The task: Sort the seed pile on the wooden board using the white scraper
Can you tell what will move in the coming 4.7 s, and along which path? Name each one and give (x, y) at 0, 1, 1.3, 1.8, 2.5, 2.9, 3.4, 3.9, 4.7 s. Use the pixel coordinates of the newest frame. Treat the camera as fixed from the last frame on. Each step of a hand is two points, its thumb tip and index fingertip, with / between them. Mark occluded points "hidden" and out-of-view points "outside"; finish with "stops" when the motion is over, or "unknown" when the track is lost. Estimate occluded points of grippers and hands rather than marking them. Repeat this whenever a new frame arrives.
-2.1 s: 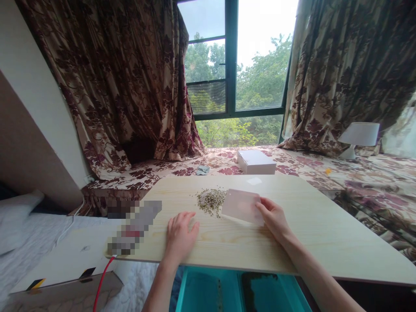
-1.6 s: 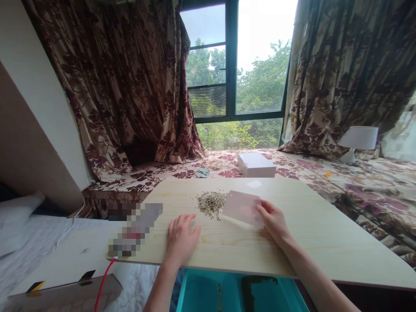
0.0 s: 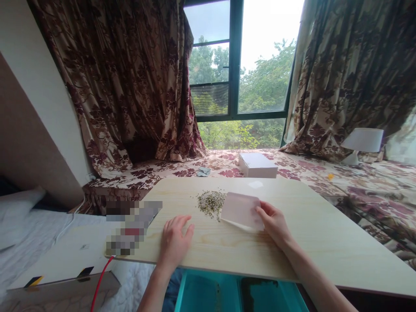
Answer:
white plastic scraper: (241, 210) (238, 211) (236, 208) (235, 209) (232, 210) (221, 207) (217, 212) (218, 218) (249, 253)
right hand: (254, 205)/(251, 202) (251, 206)/(249, 203) (247, 201)/(245, 201) (248, 203)/(245, 202) (243, 204)/(240, 203) (232, 202)/(229, 201) (229, 205)/(226, 206) (229, 207)/(227, 208) (255, 230)/(253, 231)

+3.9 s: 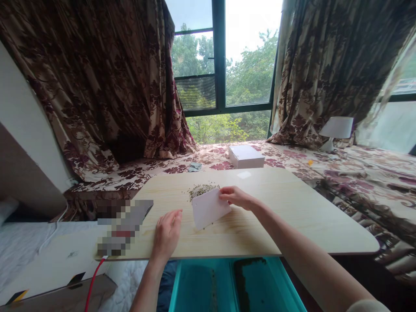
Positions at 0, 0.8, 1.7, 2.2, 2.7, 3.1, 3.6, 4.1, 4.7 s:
white plastic scraper: (210, 208) (239, 236) (226, 194) (226, 196) (228, 197) (225, 198) (228, 193) (227, 196) (220, 197)
right hand: (219, 197)/(218, 198) (244, 215)/(242, 216) (237, 188)/(233, 188) (237, 190)/(234, 190) (240, 191)/(236, 191) (237, 193)/(232, 192) (241, 188)/(236, 189) (239, 190)/(235, 190) (232, 191)/(228, 191)

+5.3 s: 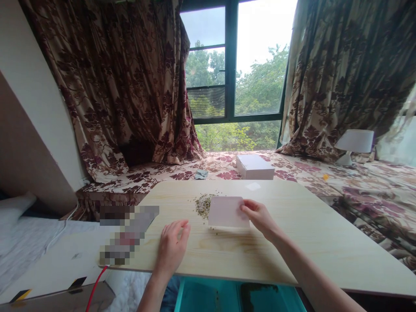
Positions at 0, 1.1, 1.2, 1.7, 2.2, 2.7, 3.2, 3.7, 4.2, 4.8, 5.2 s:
white plastic scraper: (228, 211) (220, 212) (219, 213) (222, 225) (253, 265) (229, 213) (225, 209) (216, 210) (216, 218) (198, 225) (186, 248)
left hand: (188, 224)/(190, 223) (188, 225)/(190, 224) (188, 225)/(190, 224) (188, 225)/(190, 224) (188, 225)/(190, 224) (188, 225)/(190, 223) (188, 224)/(190, 223) (186, 223)/(190, 222) (185, 224)/(190, 223) (159, 218)/(173, 216) (152, 218)/(169, 217)
right hand: (240, 206)/(236, 206) (232, 205)/(228, 205) (231, 206)/(227, 206) (232, 213)/(229, 213) (258, 234)/(256, 236) (242, 208)/(237, 208) (238, 204)/(235, 205) (229, 204)/(225, 204) (230, 210)/(226, 210) (211, 213)/(209, 212) (198, 225)/(196, 222)

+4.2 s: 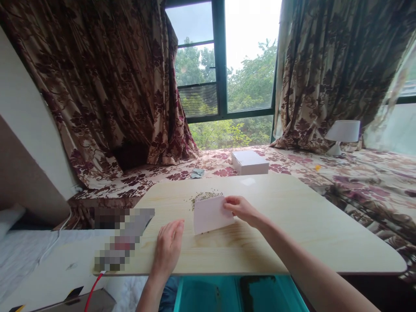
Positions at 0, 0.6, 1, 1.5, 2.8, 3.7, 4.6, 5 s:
white plastic scraper: (213, 215) (195, 224) (183, 248) (223, 260) (235, 207) (237, 205) (238, 214) (228, 212)
left hand: (182, 223)/(186, 223) (153, 220)/(169, 217) (147, 220)/(164, 218) unknown
right hand: (225, 206)/(221, 207) (207, 211)/(205, 210) (194, 224)/(193, 222) (228, 238)/(226, 235) (247, 203)/(242, 202) (248, 202)/(244, 201) (250, 209)/(246, 207) (241, 209)/(238, 207)

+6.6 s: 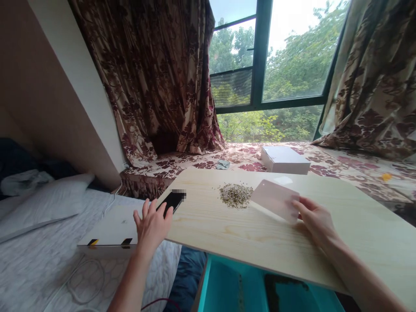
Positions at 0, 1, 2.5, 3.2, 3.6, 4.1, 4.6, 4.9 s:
white plastic scraper: (275, 201) (274, 201) (263, 199) (264, 197) (264, 199) (265, 199) (263, 202) (263, 197)
left hand: (170, 209)/(167, 204) (216, 214)/(216, 210) stops
right hand: (291, 199)/(288, 196) (290, 198)/(286, 197) (278, 193)/(275, 194) (278, 191)/(276, 193) (278, 192)/(275, 193) (278, 192)/(275, 192) (274, 194)/(271, 194) (274, 191)/(271, 191)

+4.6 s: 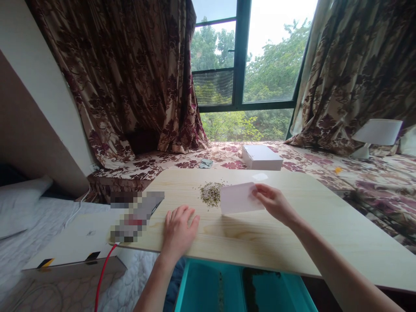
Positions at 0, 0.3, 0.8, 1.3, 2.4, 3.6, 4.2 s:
white plastic scraper: (240, 198) (240, 194) (242, 199) (232, 201) (246, 197) (232, 197) (239, 192)
right hand: (250, 190)/(248, 190) (250, 187)/(248, 187) (253, 190)/(250, 190) (244, 193)/(242, 193) (259, 190)/(254, 190) (245, 189)/(242, 189) (251, 186)/(248, 186)

